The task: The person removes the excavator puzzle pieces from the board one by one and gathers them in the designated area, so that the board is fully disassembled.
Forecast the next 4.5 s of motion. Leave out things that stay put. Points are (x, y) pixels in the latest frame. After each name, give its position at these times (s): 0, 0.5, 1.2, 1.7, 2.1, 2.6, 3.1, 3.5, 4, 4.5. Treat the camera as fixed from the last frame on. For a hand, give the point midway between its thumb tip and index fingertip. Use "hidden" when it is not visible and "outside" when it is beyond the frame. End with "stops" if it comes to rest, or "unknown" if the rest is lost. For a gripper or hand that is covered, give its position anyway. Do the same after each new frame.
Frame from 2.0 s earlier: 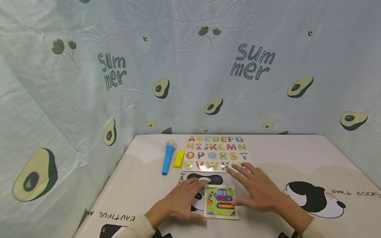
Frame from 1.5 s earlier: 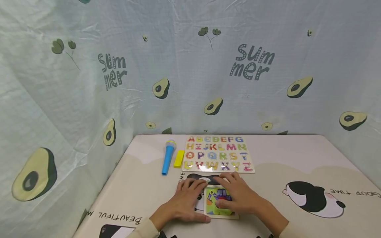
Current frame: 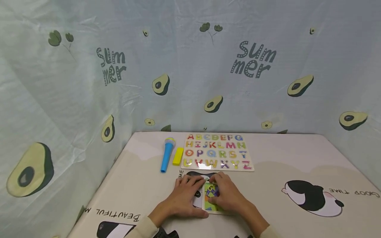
green puzzle piece with excavator arm joint: (210, 187) (210, 188) (229, 179) (236, 180) stops
right hand: (206, 191) (208, 186) (228, 176) (235, 177) (235, 176) (235, 176) (234, 171) (219, 174) (207, 191) (207, 191)

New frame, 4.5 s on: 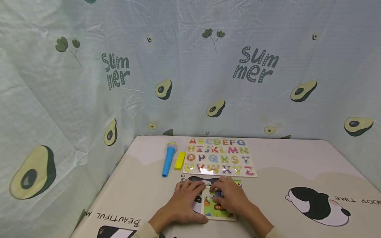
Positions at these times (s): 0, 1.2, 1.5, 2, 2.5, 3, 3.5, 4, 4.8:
puzzle piece with excavator cab window: (217, 193) (218, 192) (218, 192) (221, 188) (239, 182) (246, 183) stops
right hand: (209, 196) (209, 194) (209, 195) (215, 189) (235, 180) (246, 181) (246, 183) (245, 182) (241, 180)

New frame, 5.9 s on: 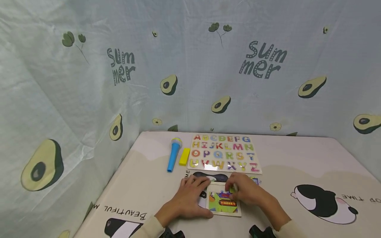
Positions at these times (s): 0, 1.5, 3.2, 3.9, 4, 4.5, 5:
green corner puzzle piece with cab edge: (231, 190) (245, 175) (263, 181) stops
right hand: (225, 196) (237, 178) (262, 179) (262, 179) (262, 179) (260, 177) (242, 176)

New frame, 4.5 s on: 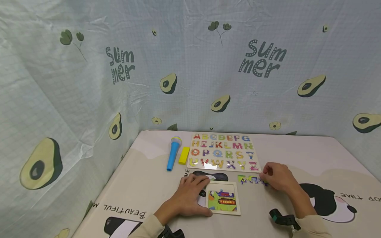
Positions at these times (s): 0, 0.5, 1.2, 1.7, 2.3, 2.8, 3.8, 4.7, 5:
puzzle piece with orange excavator bucket: (213, 196) (213, 196) (213, 196) (212, 196) (213, 195) (213, 195) (238, 184) (242, 187) (242, 188)
right hand: (259, 176) (241, 175) (214, 190) (211, 198) (211, 197) (210, 194) (237, 182) (243, 187) (243, 188)

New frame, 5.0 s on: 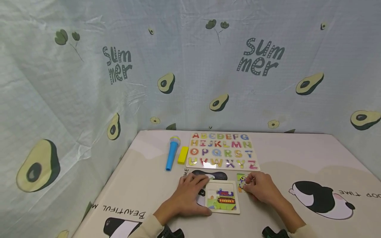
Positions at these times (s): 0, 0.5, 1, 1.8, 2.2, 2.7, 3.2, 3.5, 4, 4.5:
puzzle piece with purple excavator body: (221, 196) (221, 196) (221, 196) (221, 196) (221, 195) (221, 194) (222, 194) (222, 193) (226, 190) (243, 183)
right hand: (242, 187) (243, 187) (227, 187) (216, 194) (216, 195) (216, 195) (215, 195) (216, 193) (220, 186) (239, 178)

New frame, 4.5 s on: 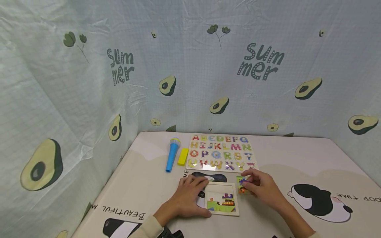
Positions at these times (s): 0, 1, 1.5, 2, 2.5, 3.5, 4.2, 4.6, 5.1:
puzzle piece with purple excavator body: (243, 185) (253, 189) stops
right hand: (239, 180) (250, 186) (251, 188) (250, 187) (237, 188) (225, 199) stops

